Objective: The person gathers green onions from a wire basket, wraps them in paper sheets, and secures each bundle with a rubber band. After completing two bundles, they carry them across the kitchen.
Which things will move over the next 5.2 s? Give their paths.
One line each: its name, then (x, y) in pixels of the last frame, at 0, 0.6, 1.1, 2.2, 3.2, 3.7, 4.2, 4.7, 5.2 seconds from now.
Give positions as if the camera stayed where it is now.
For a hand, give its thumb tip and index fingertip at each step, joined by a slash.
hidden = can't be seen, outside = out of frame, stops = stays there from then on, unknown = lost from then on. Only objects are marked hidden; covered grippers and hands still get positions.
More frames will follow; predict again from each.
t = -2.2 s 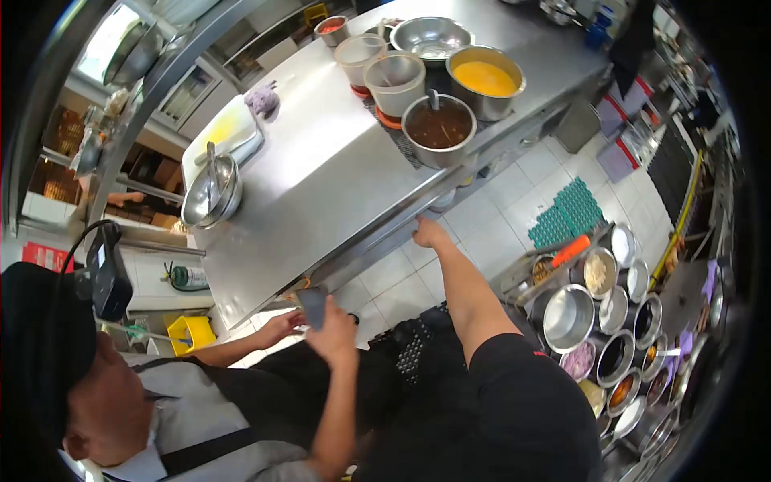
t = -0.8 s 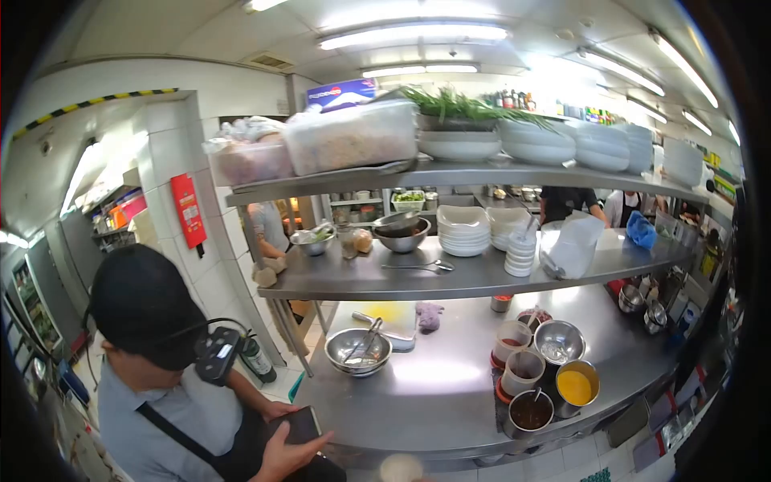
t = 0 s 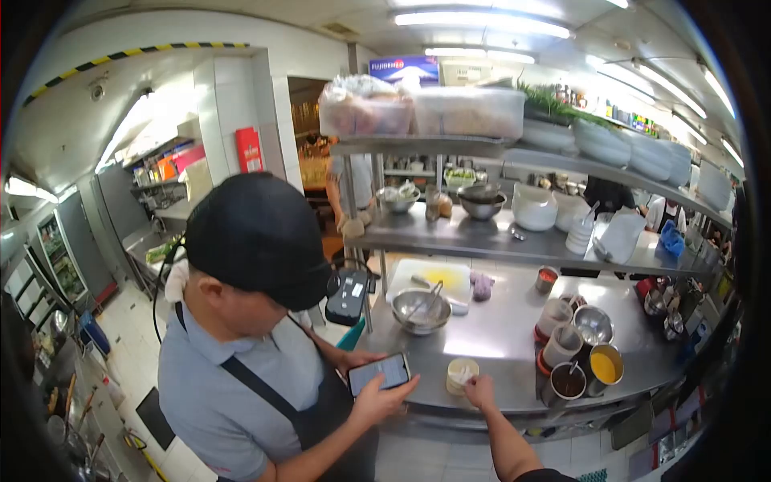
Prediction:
paper-wrapped green onion bundle: hidden outside outside (410, 454) (430, 454) (448, 440) (459, 455) (438, 456) (413, 465)
paper cup with white packets: (463, 372) (492, 352) (508, 364) (508, 367) (508, 367) (508, 367) (508, 367) (508, 368) (467, 371)
left hand: (376, 368)/(392, 366) (359, 447)/(357, 444) outside (413, 470)/(387, 451) (424, 471)/(408, 443) (436, 458)/(430, 429) (444, 471)/(448, 439) (426, 474)/(423, 444) outside/(401, 455)
right hand: (462, 384)/(466, 381) (490, 368)/(496, 362) (493, 373)/(495, 367) (454, 374)/(453, 374) (453, 369)/(452, 365) (453, 388)/(454, 387) (451, 432)/(449, 432) (504, 380)/(506, 376) (461, 389)/(462, 385)

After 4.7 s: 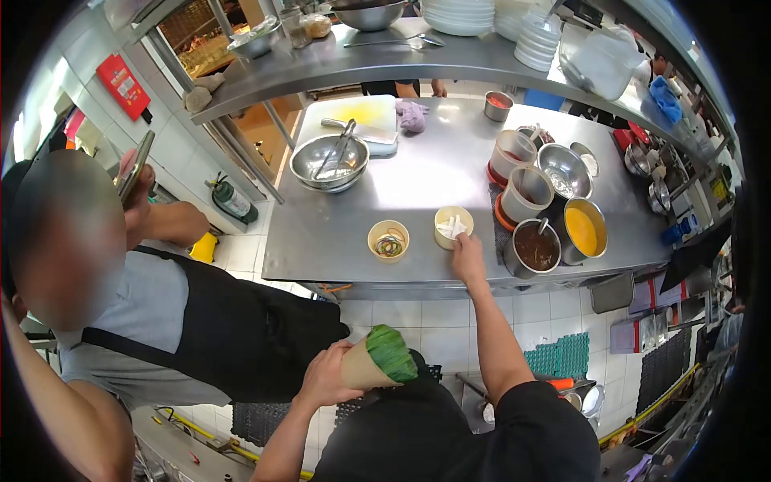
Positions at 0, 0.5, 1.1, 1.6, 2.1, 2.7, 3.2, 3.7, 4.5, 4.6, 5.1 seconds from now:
paper-wrapped green onion bundle: (373, 361) (350, 374) (347, 360) (358, 367) (327, 397) (253, 441) (176, 427) (133, 386) (105, 305) (101, 298) (92, 283)
paper cup with white packets: (453, 227) (392, 240) (409, 254) (458, 311) hidden hidden hidden hidden hidden hidden hidden
paper cup of rubber bands: (388, 240) (388, 247) (387, 255) (446, 319) hidden hidden hidden hidden hidden hidden hidden
thin rubber band: hidden hidden hidden hidden hidden hidden hidden hidden (98, 297) (93, 289) (93, 278)
left hand: (363, 386)/(352, 347) (351, 399)/(332, 362) (347, 382)/(344, 347) (359, 383)/(349, 345) (331, 416)/(312, 385) (260, 458)/(239, 434) (178, 439)/(171, 414) (134, 393)/(132, 375) (104, 302)/(105, 304) (101, 296)/(102, 300) (90, 279)/(93, 279)
right hand: (453, 241)/(456, 234) (394, 261)/(396, 254) (390, 269)/(400, 257) (443, 321)/(450, 315) (424, 330)/(430, 327) (262, 425)/(261, 426) (167, 385)/(165, 392) (106, 358)/(103, 351) (95, 293)/(95, 290) (89, 287)/(89, 284) (92, 278)/(95, 278)

